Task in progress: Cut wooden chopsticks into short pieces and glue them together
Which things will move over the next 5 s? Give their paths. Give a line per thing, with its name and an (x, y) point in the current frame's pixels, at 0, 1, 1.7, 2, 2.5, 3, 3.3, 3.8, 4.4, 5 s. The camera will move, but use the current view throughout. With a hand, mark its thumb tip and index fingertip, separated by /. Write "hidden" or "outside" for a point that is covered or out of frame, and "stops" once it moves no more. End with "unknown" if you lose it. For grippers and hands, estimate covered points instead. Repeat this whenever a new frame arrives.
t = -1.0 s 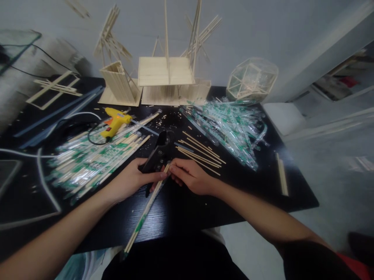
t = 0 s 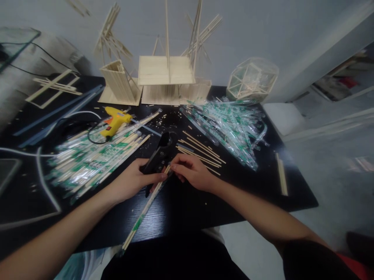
clear and green plastic wrapper: (143, 213) (138, 210) (151, 210) (151, 209) (152, 208) (155, 206) (156, 206) (155, 194) (156, 190) (158, 186)
wooden chopstick: (146, 209) (143, 205) (152, 207) (152, 207) (154, 207) (155, 206) (156, 208) (152, 212) (152, 209) (153, 207)
wooden chopstick: (144, 208) (141, 203) (150, 207) (150, 206) (152, 206) (153, 206) (154, 207) (150, 210) (150, 208) (152, 206)
left hand: (168, 177)/(159, 181) (166, 174)/(164, 173) (168, 172)/(156, 183) (167, 172)/(155, 181) (165, 172)/(154, 182) (164, 171)/(154, 179) (164, 171)/(153, 181) stops
right hand: (170, 166)/(172, 171) (168, 174)/(172, 175) (173, 170)/(177, 172) (175, 167)/(178, 171) (176, 165)/(180, 169) (179, 164)/(182, 169) (179, 163)/(182, 168) (182, 156)/(185, 160) (184, 152)/(188, 158) (187, 150)/(191, 156)

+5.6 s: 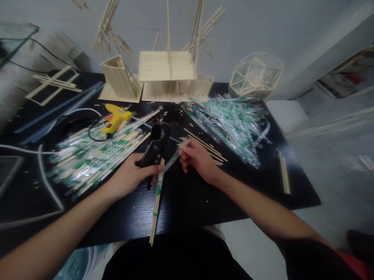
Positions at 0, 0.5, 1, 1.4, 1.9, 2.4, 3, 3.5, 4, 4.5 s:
black cutting pliers: (154, 148) (157, 146) (157, 145) (157, 146) (157, 148) (155, 149) (155, 150) (153, 149) (142, 139) (137, 133)
clear and green plastic wrapper: (161, 177) (168, 176) (168, 176) (175, 162) (181, 153) (182, 152) (193, 140) (246, 116) hidden hidden
wooden chopstick: (158, 202) (170, 204) (171, 212) (165, 211) (163, 212) (163, 213) (161, 215) (162, 214) (169, 190) (177, 166)
wooden chopstick: (156, 201) (168, 204) (168, 211) (163, 210) (161, 211) (161, 212) (158, 214) (156, 216) (164, 194) (164, 180)
left hand: (166, 167)/(156, 177) (168, 167)/(159, 175) (167, 167)/(163, 172) (168, 166)/(163, 172) (168, 166)/(163, 173) (167, 165)/(162, 172) (167, 166)/(162, 174) (167, 166)/(162, 172) (159, 153)/(155, 162) (154, 146)/(154, 146)
right hand: (183, 148)/(186, 152) (164, 173)/(167, 184) (166, 177)/(172, 187) (173, 159)/(180, 171) (181, 149)/(186, 160) (184, 145)/(189, 156) (200, 131)/(205, 142) (247, 105)/(252, 109) (167, 182)/(167, 169) (172, 168)/(177, 164)

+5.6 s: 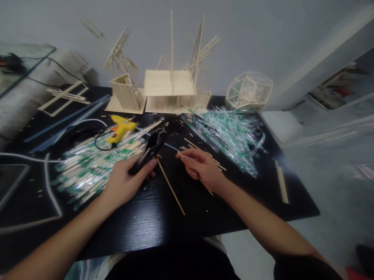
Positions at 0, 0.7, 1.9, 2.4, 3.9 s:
black cutting pliers: (150, 151) (160, 161) (165, 163) stops
left hand: (156, 161)/(157, 157) (156, 168)/(158, 160) (155, 172)/(154, 171) (154, 173)/(154, 173) (154, 175)/(153, 174)
right hand: (181, 157)/(179, 157) (182, 158)/(177, 158) (179, 162)/(181, 173) (179, 163)/(180, 172) (179, 161)/(176, 167)

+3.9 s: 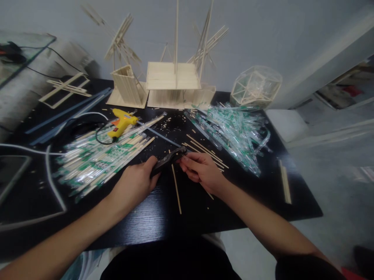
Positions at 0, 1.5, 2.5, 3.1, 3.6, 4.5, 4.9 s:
black cutting pliers: (167, 159) (161, 159) (167, 173) (169, 174) (155, 156) (166, 161) (166, 161)
wooden chopstick: (197, 177) (197, 177) (200, 179) (207, 174) (201, 177) stops
left hand: (155, 170)/(154, 170) (173, 170)/(154, 181) (177, 183)/(157, 189) (171, 182)/(173, 195) (162, 164)/(166, 170) (159, 169)/(160, 156) (161, 170)/(160, 158)
right hand: (181, 158)/(177, 163) (183, 152)/(177, 157) (182, 159)/(191, 163) (185, 164)/(186, 159) (187, 151)/(189, 156) (184, 156)/(183, 164) (185, 157)/(185, 165)

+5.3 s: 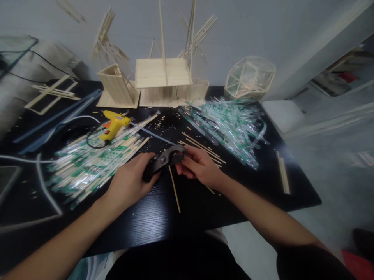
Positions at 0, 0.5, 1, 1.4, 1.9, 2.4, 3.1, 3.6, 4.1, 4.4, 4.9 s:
black cutting pliers: (162, 160) (162, 160) (162, 160) (157, 158) (124, 140) (113, 133) (150, 110) (166, 96) (179, 128) (175, 132) (159, 137)
wooden chopstick: (196, 175) (196, 175) (198, 178) (198, 177) (159, 150) (161, 155) (175, 167) (180, 147) (183, 149) stops
shortened wooden chopstick: hidden hidden hidden hidden (198, 163) (196, 162) (188, 155) (183, 149) (186, 150) (185, 152) (185, 154)
left hand: (157, 169)/(156, 158) (156, 169)/(156, 158) (156, 170)/(156, 163) (160, 167)/(155, 164) (140, 147)/(145, 154) (138, 147)/(137, 146) (168, 132)/(160, 135) (180, 118)/(174, 120) (186, 142)/(183, 140) (185, 146)/(180, 145) (158, 149)/(157, 138)
right hand: (178, 155)/(179, 163) (177, 155)/(180, 164) (176, 156)/(180, 163) (178, 153)/(173, 152) (194, 135)/(199, 140) (198, 167)/(197, 164) (186, 159)/(182, 157) (179, 160)/(177, 155) (180, 157)/(179, 160) (180, 156)/(176, 159) (180, 156)/(175, 160)

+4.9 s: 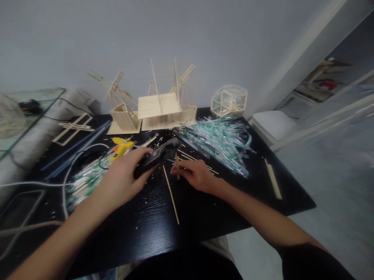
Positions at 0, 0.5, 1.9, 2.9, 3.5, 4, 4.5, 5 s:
black cutting pliers: (157, 156) (162, 160) (151, 158) (157, 177) (145, 166) (146, 167) (147, 163) (144, 163)
wooden chopstick: (171, 194) (171, 194) (171, 194) (171, 194) (171, 194) (171, 194) (171, 195) (161, 191)
shortened wooden chopstick: (179, 168) (178, 168) (181, 171) (177, 204) (185, 198) (193, 185) (188, 182) (188, 182)
left hand: (156, 166)/(156, 157) (147, 173)/(150, 158) (149, 167)/(145, 155) (157, 176)/(145, 188) (146, 164)/(139, 174) (147, 165)/(140, 178) (145, 164)/(139, 180) (141, 164)/(135, 179)
right hand: (175, 171)/(171, 174) (173, 171)/(170, 173) (186, 180)/(184, 177) (169, 187)/(166, 170) (175, 186)/(168, 171) (179, 176)/(179, 168) (175, 204)/(170, 209) (180, 202)/(175, 200)

